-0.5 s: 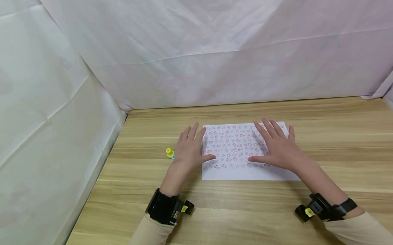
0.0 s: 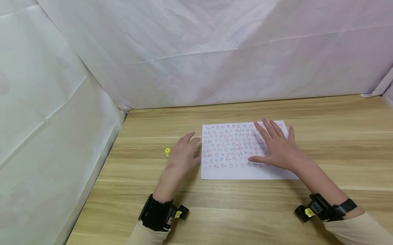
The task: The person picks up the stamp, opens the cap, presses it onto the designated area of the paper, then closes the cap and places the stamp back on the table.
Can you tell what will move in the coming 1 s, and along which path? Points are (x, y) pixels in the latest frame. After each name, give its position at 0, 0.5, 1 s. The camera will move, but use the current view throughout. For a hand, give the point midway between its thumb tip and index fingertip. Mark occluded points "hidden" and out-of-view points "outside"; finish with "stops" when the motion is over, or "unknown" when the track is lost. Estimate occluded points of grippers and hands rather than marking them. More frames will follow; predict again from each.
left hand: (199, 149) (192, 151) (190, 154)

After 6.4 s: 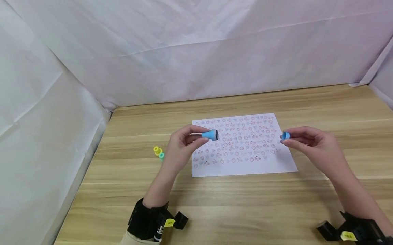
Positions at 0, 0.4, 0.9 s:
blue stamp: (210, 135) (224, 137) (241, 138)
left hand: (207, 136) (220, 136) (236, 137)

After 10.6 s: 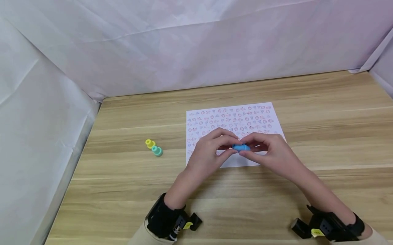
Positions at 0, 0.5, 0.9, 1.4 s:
blue stamp: (240, 148) (240, 147) (241, 144) (250, 137)
blue stamp cap: (247, 148) (247, 149) (248, 146) (256, 140)
left hand: (240, 149) (241, 148) (238, 146) (230, 143)
right hand: (239, 150) (238, 150) (241, 148) (249, 143)

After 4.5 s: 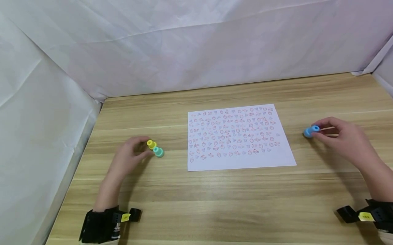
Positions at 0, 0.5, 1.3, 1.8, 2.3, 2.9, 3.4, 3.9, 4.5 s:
yellow stamp: (150, 144) (151, 144) (151, 144) (147, 143) (144, 138) (144, 129) (147, 122) (162, 123) (183, 126)
yellow stamp cap: (153, 146) (153, 146) (153, 147) (150, 146) (148, 141) (144, 135) (145, 129) (156, 127) (175, 128)
left hand: (149, 147) (150, 147) (150, 146) (147, 145) (144, 141) (142, 134) (143, 128) (157, 127) (176, 127)
right hand: (314, 129) (314, 131) (316, 130) (317, 129) (318, 126) (325, 119) (322, 117) (309, 117) (293, 118)

